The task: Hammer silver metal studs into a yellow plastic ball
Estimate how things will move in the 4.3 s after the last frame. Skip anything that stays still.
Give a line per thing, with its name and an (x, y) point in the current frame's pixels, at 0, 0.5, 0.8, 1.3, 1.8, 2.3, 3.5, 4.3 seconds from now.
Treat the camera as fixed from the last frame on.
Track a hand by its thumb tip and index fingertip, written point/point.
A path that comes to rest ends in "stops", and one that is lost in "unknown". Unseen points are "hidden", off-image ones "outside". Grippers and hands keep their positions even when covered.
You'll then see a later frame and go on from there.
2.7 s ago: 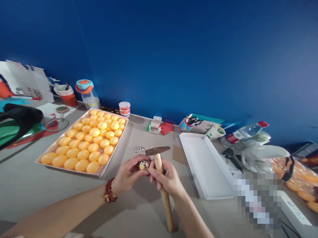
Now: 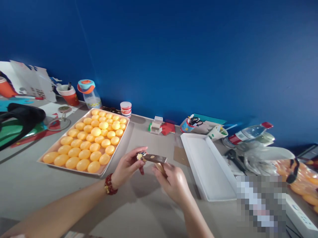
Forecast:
hammer with wooden handle: (161, 168) (159, 167) (159, 167) (164, 165) (164, 159) (147, 142) (161, 162) (174, 163)
yellow ball with silver studs: (141, 157) (141, 156) (141, 157) (142, 159) (129, 152) (133, 158) (141, 163) (146, 185)
left hand: (145, 161)/(148, 148) (145, 161)/(147, 148) (145, 162)/(148, 148) (143, 160)/(148, 152) (128, 144)/(133, 148) (134, 149)/(136, 158) (141, 164)/(146, 156) (148, 180)/(154, 184)
right hand: (156, 168)/(153, 167) (155, 168)/(153, 167) (155, 169)/(154, 169) (159, 165)/(159, 167) (160, 161)/(159, 162) (149, 147)/(145, 146) (153, 156)/(150, 154) (163, 153)/(164, 154)

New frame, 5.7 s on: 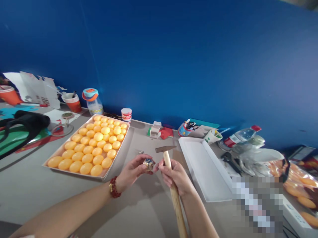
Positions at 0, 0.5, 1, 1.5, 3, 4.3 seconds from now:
hammer with wooden handle: (171, 178) (165, 181) (164, 181) (164, 181) (162, 182) (161, 170)
yellow ball with silver studs: (149, 165) (148, 164) (148, 164) (148, 165) (147, 165) (144, 160)
left hand: (146, 164)/(151, 158) (145, 164)/(149, 158) (146, 165)/(150, 158) (147, 165)/(151, 158) (149, 165)/(151, 159) (143, 156)/(147, 155)
right hand: (160, 165)/(162, 167) (155, 169)/(156, 172) (153, 168)/(154, 171) (154, 167)/(155, 170) (152, 169)/(154, 172) (159, 173)/(155, 171)

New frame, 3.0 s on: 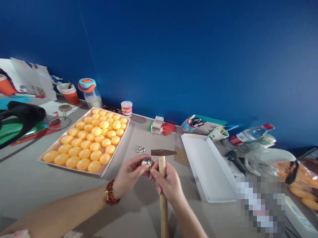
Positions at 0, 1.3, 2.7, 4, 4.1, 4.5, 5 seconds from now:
hammer with wooden handle: (163, 183) (161, 171) (168, 171) (149, 145) (147, 144) (156, 134) (153, 131)
yellow ball with silver studs: (147, 164) (144, 158) (144, 157) (128, 154) (128, 155) (132, 159) (132, 161)
left hand: (149, 165)/(151, 158) (143, 155)/(147, 153) (145, 160)/(148, 151) (130, 146)/(132, 150) (129, 146)/(132, 151) (135, 148)/(135, 157) (128, 147)/(140, 153)
right hand: (152, 169)/(154, 171) (159, 173)/(155, 171) (164, 170)/(159, 168) (150, 151)/(148, 150) (148, 151)/(146, 149) (155, 139)/(155, 137) (156, 135)/(154, 134)

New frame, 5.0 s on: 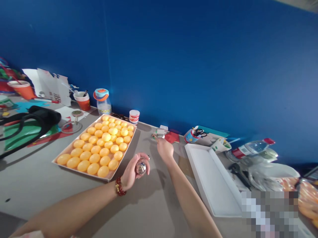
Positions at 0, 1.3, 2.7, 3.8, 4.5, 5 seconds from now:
hammer with wooden handle: (158, 139) (178, 184) (176, 191) (172, 192) stops
yellow ball with silver studs: (141, 168) (151, 172) (155, 175) stops
left hand: (138, 154)/(148, 160) (152, 175)/(157, 167) (155, 183)/(160, 170) stops
right hand: (161, 144)/(159, 143) (166, 168)/(167, 173) (167, 175)/(166, 177) (162, 175)/(163, 177) stops

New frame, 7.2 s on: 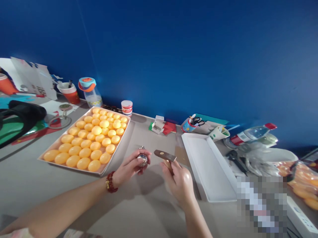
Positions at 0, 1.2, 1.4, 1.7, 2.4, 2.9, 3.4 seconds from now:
hammer with wooden handle: (168, 164) (146, 144) (148, 145) (167, 165) (165, 179) stops
left hand: (143, 158)/(149, 155) (142, 160)/(151, 159) (142, 160)/(149, 155) (143, 159)/(148, 154) (146, 167)/(150, 153) stops
right hand: (164, 165)/(164, 166) (146, 150)/(146, 149) (147, 151)/(148, 152) (154, 154)/(157, 157) (154, 163)/(155, 164) (154, 163)/(155, 165) (153, 163)/(155, 167)

